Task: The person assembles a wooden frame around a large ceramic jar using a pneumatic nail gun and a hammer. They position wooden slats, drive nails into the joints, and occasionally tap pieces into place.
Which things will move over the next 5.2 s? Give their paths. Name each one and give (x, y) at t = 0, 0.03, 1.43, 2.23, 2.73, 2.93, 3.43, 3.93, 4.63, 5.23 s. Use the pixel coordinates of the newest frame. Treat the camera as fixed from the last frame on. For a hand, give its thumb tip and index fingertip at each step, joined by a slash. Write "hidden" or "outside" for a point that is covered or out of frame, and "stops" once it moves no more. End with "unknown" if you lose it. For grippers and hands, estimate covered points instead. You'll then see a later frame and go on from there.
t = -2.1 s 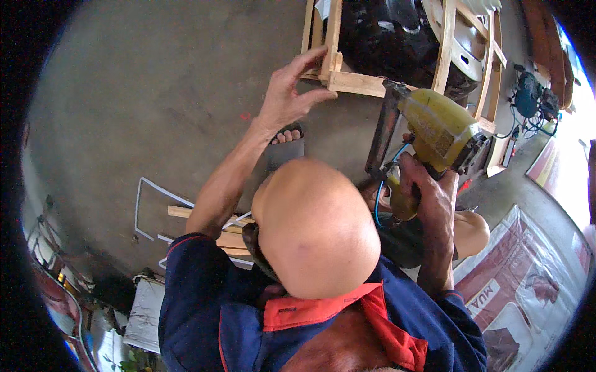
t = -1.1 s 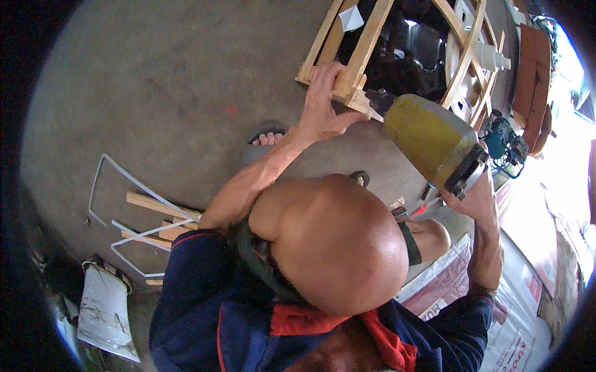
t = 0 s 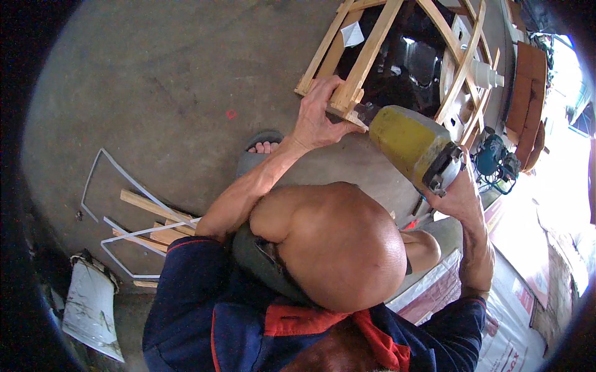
yellow pneumatic nail gun: (412, 147) (412, 146) (413, 180) (402, 171) (496, 187) (490, 193) (484, 185) (474, 150) (502, 167) (493, 146)
left hand: (362, 129)/(346, 84) (362, 128)/(346, 82) (335, 118)/(342, 80) (280, 53)/(281, 35) outside outside outside outside (482, 122)/(484, 113) (471, 115)/(475, 110)
right hand: (421, 185)/(428, 160) (421, 183)/(428, 159) (386, 200)/(389, 184) (378, 194)/(379, 184) (483, 206)/(489, 198) (478, 208)/(483, 204) (472, 194)/(471, 192) (463, 172)/(469, 165) (496, 175)/(494, 175) (487, 155)/(489, 151)

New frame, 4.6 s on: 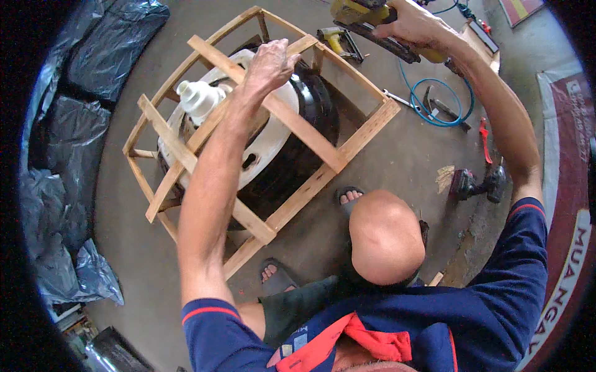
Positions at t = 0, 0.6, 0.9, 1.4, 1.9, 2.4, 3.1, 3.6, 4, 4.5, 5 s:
yellow pneumatic nail gun: (368, 17) (354, 17) (360, 13) (170, 90) (137, 189) (143, 191) (140, 184) (142, 185) (123, 108) (169, 26) outside
left hand: (299, 56)/(290, 47) (308, 57)/(302, 49) (301, 68)/(300, 58) (150, 211)/(170, 214) (162, 204)/(178, 205) (164, 203)/(179, 205) (162, 203)/(181, 205) (162, 205)/(181, 205) (145, 195)/(149, 202) (170, 97)/(169, 112) (176, 103)/(180, 120)
right hand: (382, 35)/(390, 31) (367, 31)/(367, 21) (368, 23)/(366, 9) (193, 104)/(195, 84) (151, 195)/(150, 180) (156, 197)/(153, 182) (154, 190)/(152, 178) (156, 189)/(155, 177) (141, 120)/(145, 107) (169, 34)/(181, 27) outside

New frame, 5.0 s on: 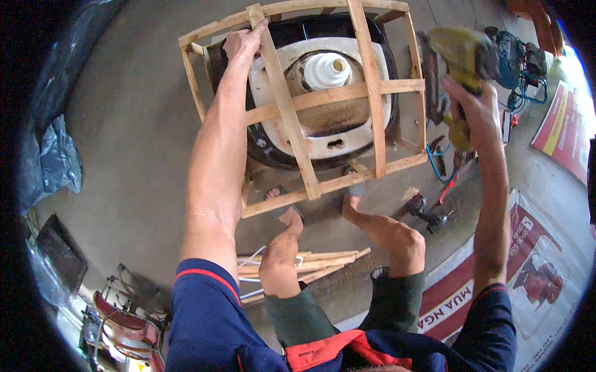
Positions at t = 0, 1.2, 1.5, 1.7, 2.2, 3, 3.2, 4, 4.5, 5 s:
yellow pneumatic nail gun: (461, 65) (474, 118) (474, 67) (471, 38) (475, 84) (447, 143) (437, 128) (444, 170) stops
short wooden slat: (372, 84) (357, 85) (358, 84) (358, 85) (363, 100) stops
left hand: (266, 24)/(254, 37) (348, 22)/(329, 36) (352, 23)/(330, 37) (352, 23)/(331, 35) (325, 17)/(306, 25) (330, 123)/(322, 102) (322, 108)/(310, 87) (335, 92)/(328, 84) (359, 63)/(349, 56) (369, 69)/(351, 60)
right hand: (445, 81)/(451, 88) (449, 146)/(448, 144) (443, 95)/(444, 100) (434, 68)/(438, 76) (441, 114)/(440, 115) (437, 153)/(439, 151) (429, 137)/(436, 137) (454, 147)/(453, 150) (437, 157)/(437, 159) (450, 152)/(449, 151)

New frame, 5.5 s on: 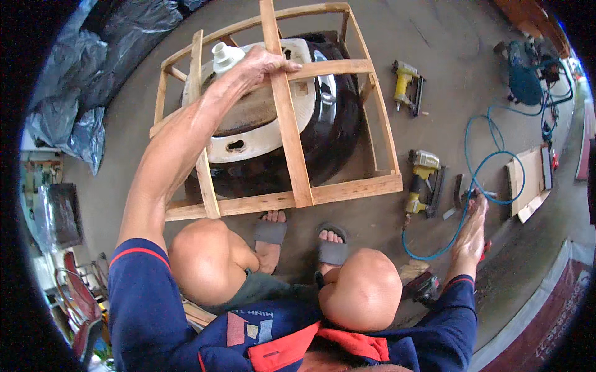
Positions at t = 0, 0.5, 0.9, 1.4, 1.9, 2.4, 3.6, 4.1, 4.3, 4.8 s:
dark claw hammer: (473, 192) (514, 231) (549, 317) (557, 279) hidden (554, 260) (354, 46) (358, 45) (363, 45) (355, 42)
short wooden slat: (285, 107) (285, 107) (285, 107) (285, 107) (285, 107) (285, 107) (327, 97) (329, 101) (326, 102) (324, 92)
left hand: (300, 67)/(288, 60) (273, 11)/(270, 17) (267, 6)/(271, 11) (264, 17)/(273, 21) (263, 23)/(276, 25) (252, 18)/(265, 17) (302, 2)/(303, 8) outside/(309, 6) stops
right hand: (475, 191)/(477, 194) (535, 208)/(531, 208) (569, 249)/(564, 250) unknown

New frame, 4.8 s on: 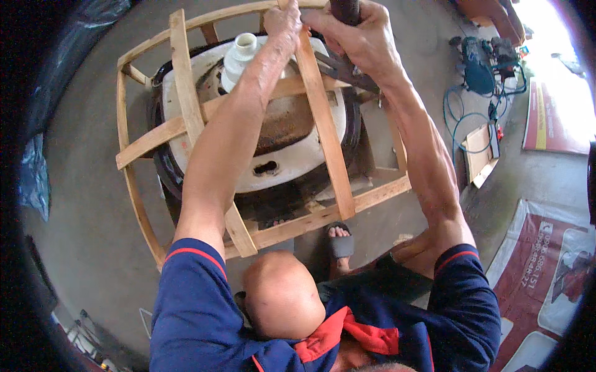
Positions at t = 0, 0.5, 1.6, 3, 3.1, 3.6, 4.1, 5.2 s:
dark claw hammer: (346, 56) (340, 64) (335, 60) (389, 89) (390, 81) (407, 60) (404, 98) (217, 87)
short wooden slat: (319, 107) (318, 109) (327, 107) (332, 86) (324, 96) (326, 114) stops
long wooden slat: (279, 87) (279, 87) (279, 87) (279, 87) (279, 87) (248, 99) (238, 100) (190, 123)
left hand: (300, 1)/(299, 8) (301, 2)/(302, 10) (300, 4)/(305, 11) outside/(314, 2) outside/(312, 4) (321, 65)/(304, 71) (319, 82)/(303, 78) (198, 14)/(198, 21)
right hand: (303, 18)/(321, 29) outside/(297, 12) (266, 18)/(294, 30) (361, 83)/(374, 87) (364, 77)/(381, 84) (368, 38)/(382, 46) (371, 78)/(385, 82) (135, 25)/(159, 14)

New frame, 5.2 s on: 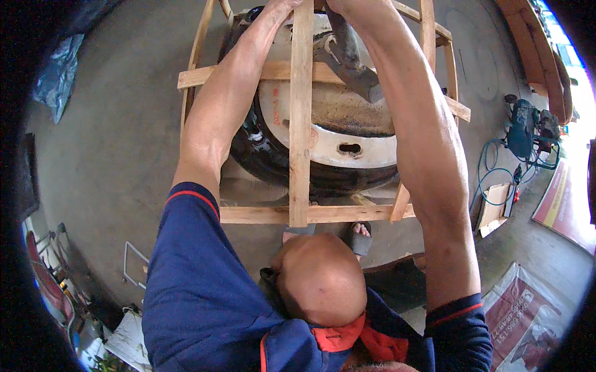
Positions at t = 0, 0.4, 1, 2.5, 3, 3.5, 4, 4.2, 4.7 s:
dark claw hammer: (346, 51) (353, 41) (330, 41) (480, 138) (468, 129) (451, 120) (485, 221) (437, 220) (417, 222)
long wooden slat: (319, 73) (319, 73) (319, 73) (360, 74) (362, 84) (337, 78) (389, 92) (394, 93) (374, 86)
left hand: outside outside outside (331, 83)/(335, 57) (326, 89)/(330, 66) (415, 115)/(430, 100) (437, 120)/(438, 109) (435, 116)/(436, 107) (433, 118)/(432, 107)
right hand: outside outside outside (461, 119)/(467, 112) (450, 127)/(461, 124) (448, 126)/(446, 116) (485, 197)/(485, 198) (432, 213)/(437, 214) (436, 209)/(441, 208)

